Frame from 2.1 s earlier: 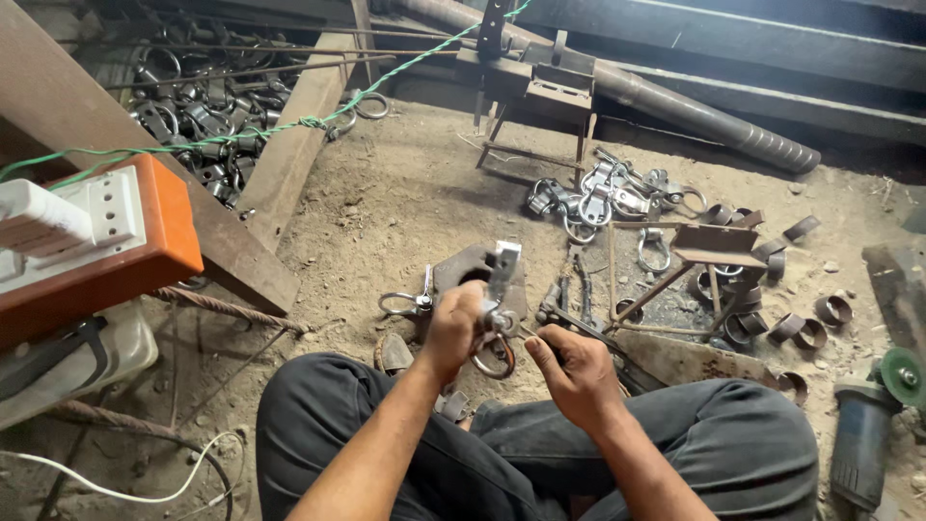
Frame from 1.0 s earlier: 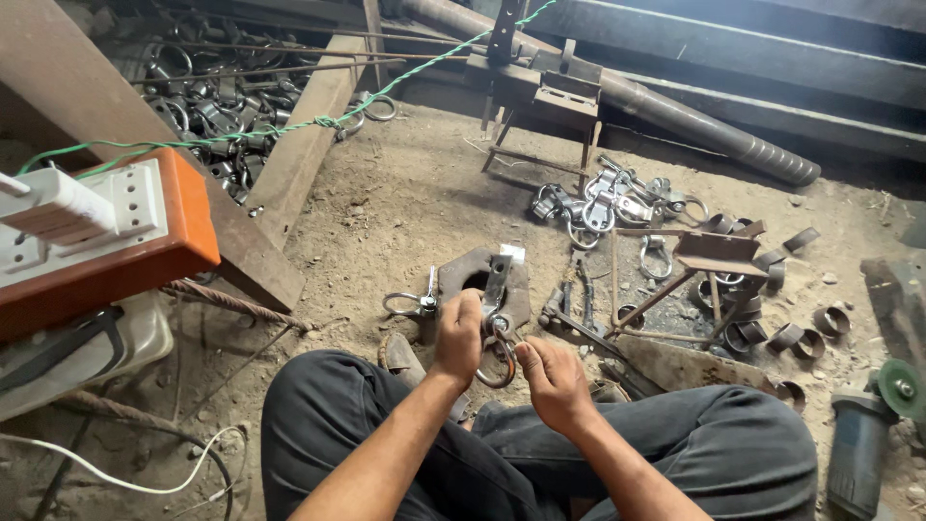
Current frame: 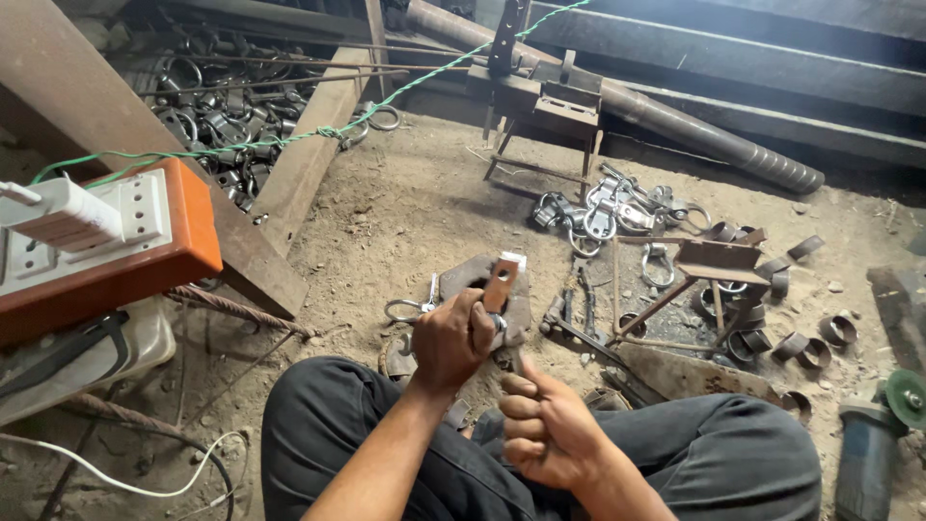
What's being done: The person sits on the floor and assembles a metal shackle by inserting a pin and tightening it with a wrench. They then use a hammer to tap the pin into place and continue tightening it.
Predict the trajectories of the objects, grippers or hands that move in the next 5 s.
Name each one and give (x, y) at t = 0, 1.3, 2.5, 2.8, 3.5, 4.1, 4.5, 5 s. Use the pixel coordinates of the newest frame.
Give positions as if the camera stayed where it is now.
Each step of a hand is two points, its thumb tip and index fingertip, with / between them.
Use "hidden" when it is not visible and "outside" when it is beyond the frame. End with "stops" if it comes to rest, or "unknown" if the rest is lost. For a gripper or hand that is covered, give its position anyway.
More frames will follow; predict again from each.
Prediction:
steel shackle with flat strap: (496, 307) (492, 312) (496, 312) (493, 308) (489, 315) (514, 325) (521, 338) (506, 344)
dark open-ended wrench: (517, 360) (507, 343) (516, 342) (509, 341) (551, 335) (569, 317) (576, 321) (560, 328)
silver combination wrench: hidden hidden hidden hidden hidden (461, 398) (465, 404) (486, 403)
left hand: (477, 301)/(482, 299) (467, 290)/(482, 309) (470, 290)/(484, 313) (468, 290)/(481, 304) (476, 287)/(485, 303) (503, 314)/(511, 304) (511, 346)/(512, 298) (494, 314)/(512, 308)
right hand: (526, 354)/(533, 390) (519, 350)/(521, 376) (520, 347)/(527, 369) (518, 351)/(519, 384) (521, 358)/(529, 344) (551, 330)/(535, 341) (555, 329)/(539, 339) (539, 340)/(521, 352)

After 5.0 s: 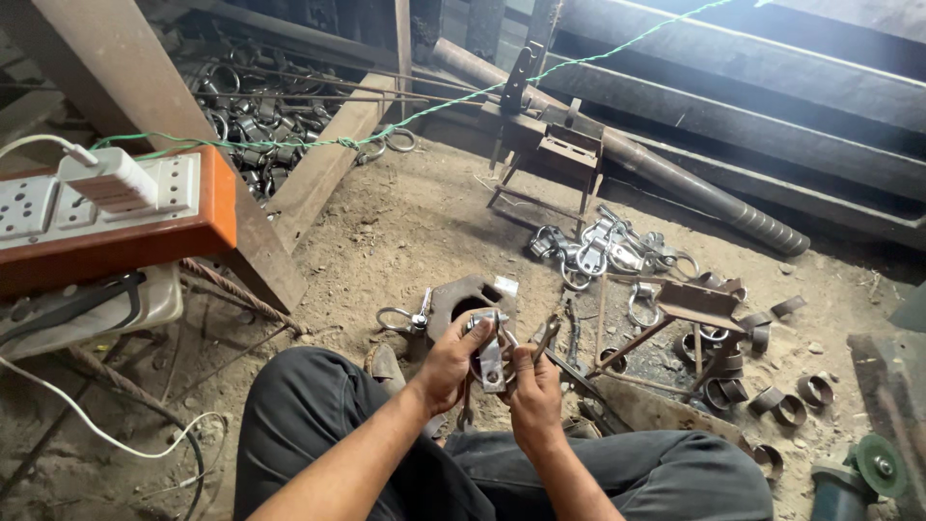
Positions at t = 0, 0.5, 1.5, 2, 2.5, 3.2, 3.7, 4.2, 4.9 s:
dark open-ended wrench: (544, 342) (531, 344) (510, 348) (500, 351) (499, 351) (500, 348) (497, 352) (503, 351) (512, 354)
silver combination wrench: (466, 401) hidden hidden hidden hidden hidden hidden hidden (439, 410)
left hand: (484, 317)/(501, 316) (488, 327)/(488, 310) (483, 325)/(495, 329) (477, 325)/(479, 325) (479, 325)/(483, 326) (465, 308)/(467, 338) (470, 306)/(472, 322) (478, 309)/(480, 311) (479, 309)/(488, 349)
right hand: (523, 350)/(505, 360) (510, 352)/(503, 354) (515, 354)/(514, 345) (505, 359)/(490, 371) (505, 361)/(489, 378) (505, 354)/(506, 347) (503, 363)/(495, 383) (507, 372)/(505, 347) (512, 360)/(518, 357)

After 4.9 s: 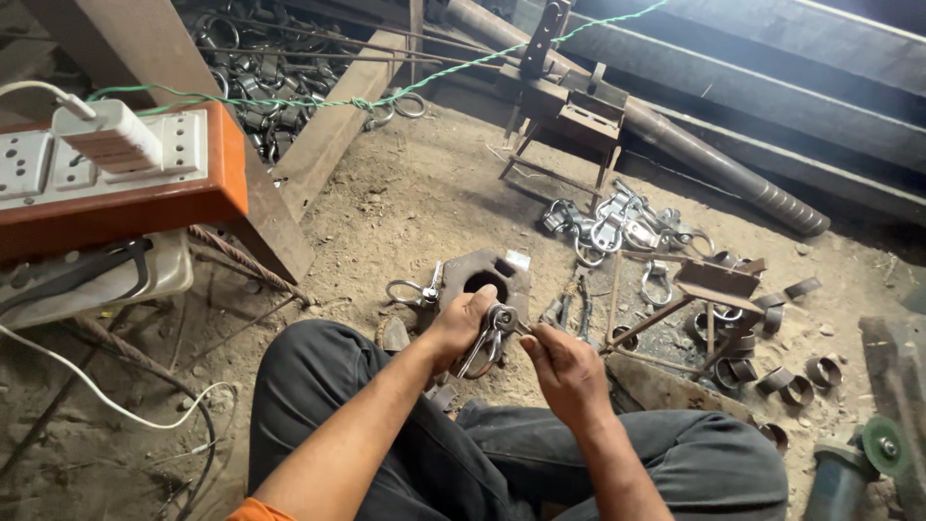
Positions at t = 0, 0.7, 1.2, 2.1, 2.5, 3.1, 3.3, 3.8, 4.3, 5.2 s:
steel shackle with flat strap: (489, 337) (494, 347) (495, 342) (498, 321) (501, 329) (519, 322) (517, 324) (521, 332) (512, 327) (556, 308)
dark open-ended wrench: (525, 331) (528, 341) (515, 343) (520, 337) (552, 326) (569, 326) (568, 326) (572, 322) (566, 324) (604, 328)
silver combination wrench: (447, 385) (456, 389) hidden hidden (471, 376) (481, 371) (478, 375) (490, 390) (495, 382) (490, 320)
left hand: (491, 285)/(498, 325) (494, 297)/(494, 331) (488, 288)/(492, 317) (499, 291)/(496, 306) (488, 282)/(511, 296) (510, 319)/(516, 277) (506, 336)/(526, 278) (511, 332)/(518, 281) (510, 307)/(510, 311) (491, 331)/(500, 330)
right hand: (525, 338)/(530, 335) (529, 347)/(532, 339) (522, 348)/(510, 362) (503, 346)/(495, 347) (536, 334)/(518, 346) (553, 329)/(532, 337) (552, 330)/(535, 338) (555, 329)/(538, 341) (550, 328)/(532, 348) (587, 326)/(567, 337)

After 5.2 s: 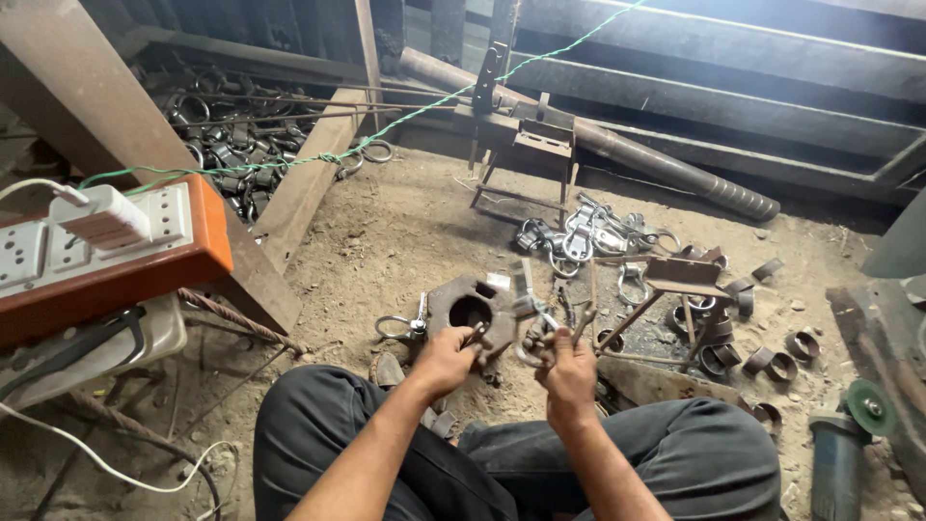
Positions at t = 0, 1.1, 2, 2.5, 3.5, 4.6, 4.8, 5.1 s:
steel shackle with flat strap: (534, 316) (478, 340) (478, 324) (480, 317) (463, 333) (477, 337) (483, 344) (495, 371)
dark open-ended wrench: (582, 327) (505, 351) (559, 319) (509, 357) (498, 350) (502, 359) (507, 358) (524, 360)
silver combination wrench: (473, 337) (483, 403) stops
left hand: (477, 349)/(487, 346) (440, 297)/(485, 323) (475, 303)/(487, 304) (472, 305)/(477, 306) (434, 299)/(456, 322) (454, 293)/(469, 314) (462, 300)/(481, 318) (499, 324)/(502, 359)
right hand: (565, 328)/(549, 342) (518, 370)/(519, 363) (562, 349)/(546, 358) (518, 372)/(508, 391) (510, 364)/(512, 347) (511, 383)/(512, 359) (522, 379)/(517, 355) (551, 370)/(529, 344)

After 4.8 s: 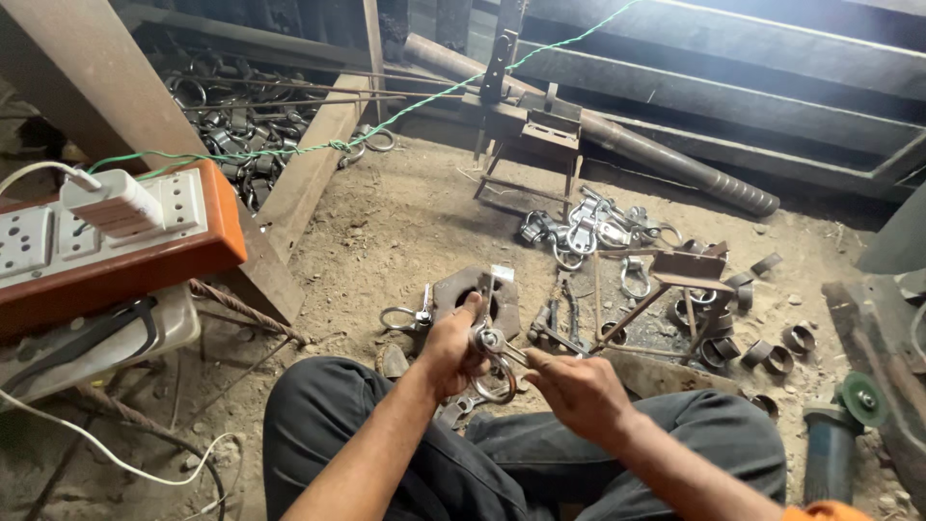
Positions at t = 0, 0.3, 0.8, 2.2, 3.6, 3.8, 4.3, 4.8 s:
steel shackle with flat strap: (489, 342) (501, 369) (486, 349) (486, 333) (481, 334) (482, 346) (480, 339) (479, 327)
dark open-ended wrench: (515, 356) (531, 358) (590, 280) (531, 326) (510, 350) (509, 352) (521, 348) (510, 353)
left hand: (469, 296)/(488, 315) (505, 321)/(508, 356) (477, 300)/(480, 337) (468, 299)/(482, 325) (456, 307)/(471, 328) (466, 312)/(476, 341) (459, 309)/(471, 338) (462, 319)/(462, 312)
right hand: (530, 378)/(525, 353) (559, 369)/(538, 342) (592, 290)/(582, 292) (521, 352)/(511, 366) (520, 369)/(514, 344) (519, 371)/(511, 348) (535, 365)/(530, 344) (519, 370)/(513, 344)

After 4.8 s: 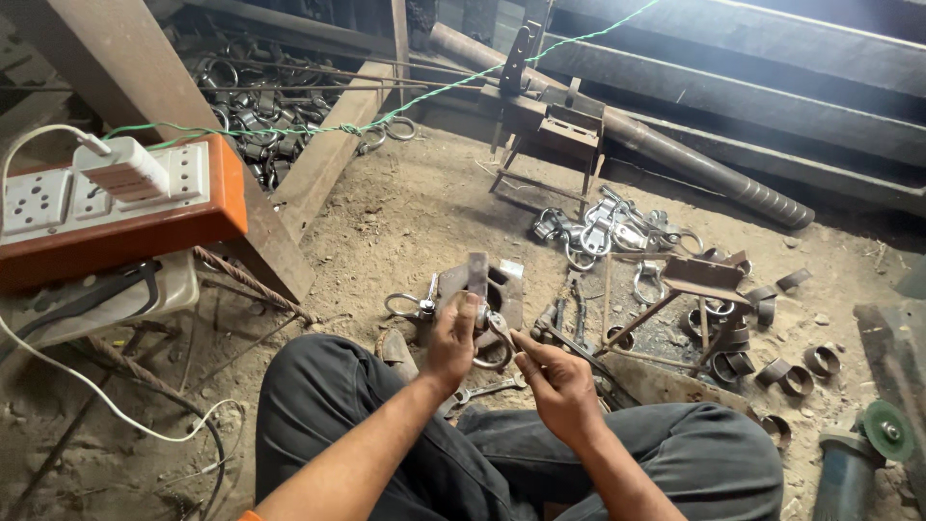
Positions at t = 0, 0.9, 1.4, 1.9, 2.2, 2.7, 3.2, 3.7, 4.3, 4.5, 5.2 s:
steel shackle with flat strap: (485, 314) (488, 310) (503, 326) (503, 324) (494, 314) (493, 305) (492, 299) (525, 320) (636, 234) hidden hidden
dark open-ended wrench: (511, 340) (524, 336) (538, 319) (533, 318) (529, 320) (534, 313) (535, 317) (552, 317) (618, 286) (566, 320) (521, 302)
left hand: (467, 304)/(469, 299) (471, 286)/(483, 305) (486, 333)/(506, 284) (500, 315)/(503, 288) (468, 281)/(499, 306) (480, 285)/(497, 306) (486, 295)/(492, 310) (494, 322)/(514, 273) (486, 299)/(491, 291) (484, 296)/(490, 289) (470, 311)/(474, 305)
right hand: (518, 357)/(515, 331) (521, 352)/(514, 346) (538, 342)/(532, 345) (531, 341)/(528, 347) (522, 339)/(519, 341) (524, 333)/(521, 333) (525, 335)/(521, 334) (546, 333)/(543, 342) (628, 296)/(615, 284) (566, 325)/(556, 318) (530, 322)/(516, 317)

